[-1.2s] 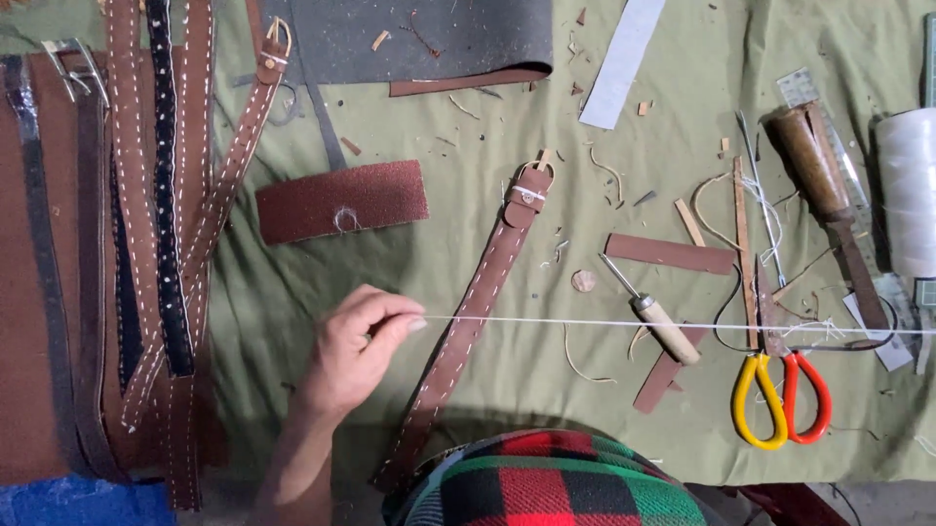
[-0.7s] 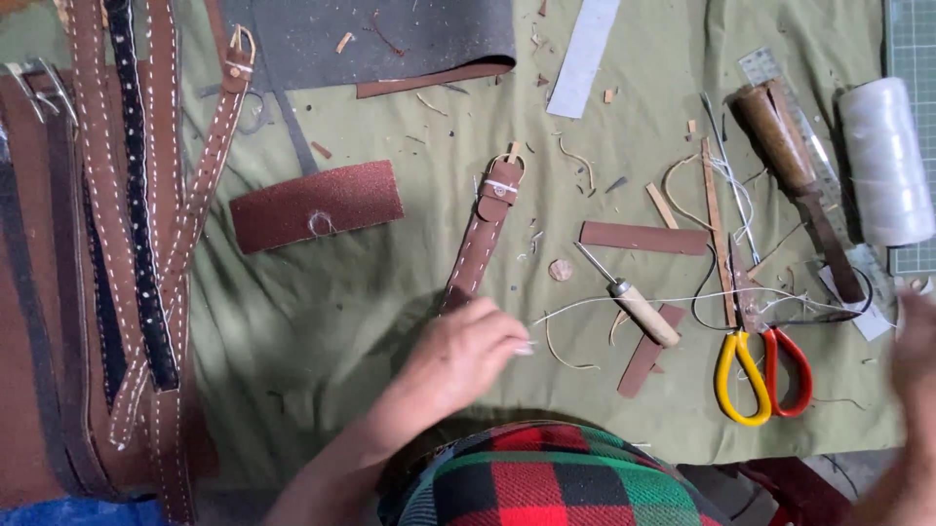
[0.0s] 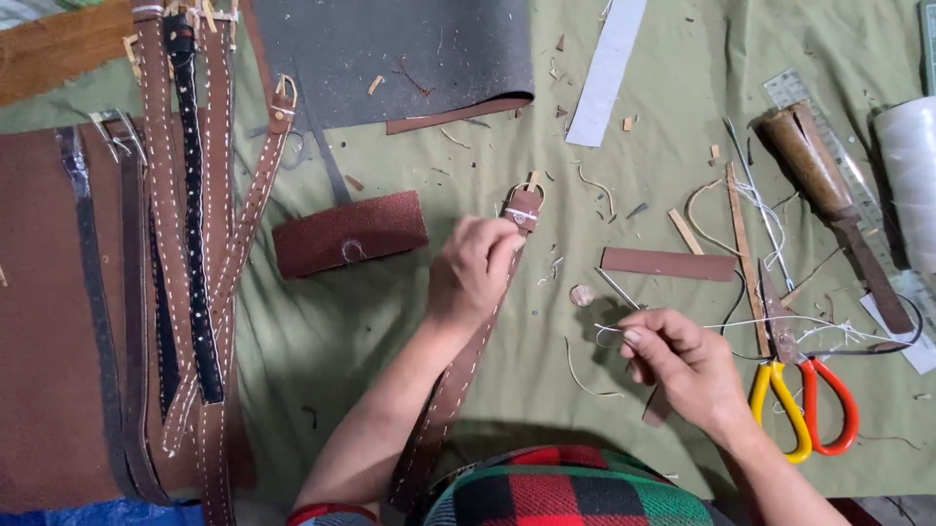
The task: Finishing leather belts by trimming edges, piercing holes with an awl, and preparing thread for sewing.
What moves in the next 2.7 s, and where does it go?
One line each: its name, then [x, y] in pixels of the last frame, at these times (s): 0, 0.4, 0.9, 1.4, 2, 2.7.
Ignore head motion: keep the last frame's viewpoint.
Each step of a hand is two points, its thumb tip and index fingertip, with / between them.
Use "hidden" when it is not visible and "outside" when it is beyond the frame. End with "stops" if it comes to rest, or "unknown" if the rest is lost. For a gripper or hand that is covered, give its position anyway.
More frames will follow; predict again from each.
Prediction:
long white sewing thread: [739, 323] [743, 320] [747, 319] [768, 330] [759, 335] [756, 343]
left hand: [512, 238]/[510, 238] [521, 221]/[506, 220] [533, 266]/[534, 272] [576, 338]/[575, 344] [588, 380]/[599, 357] [581, 378]/[585, 355]
right hand: [633, 335]/[619, 332] [633, 344]/[621, 340] [648, 344]/[637, 333] [644, 381]/[644, 375] [630, 382]/[627, 377] [612, 398]/[612, 381]

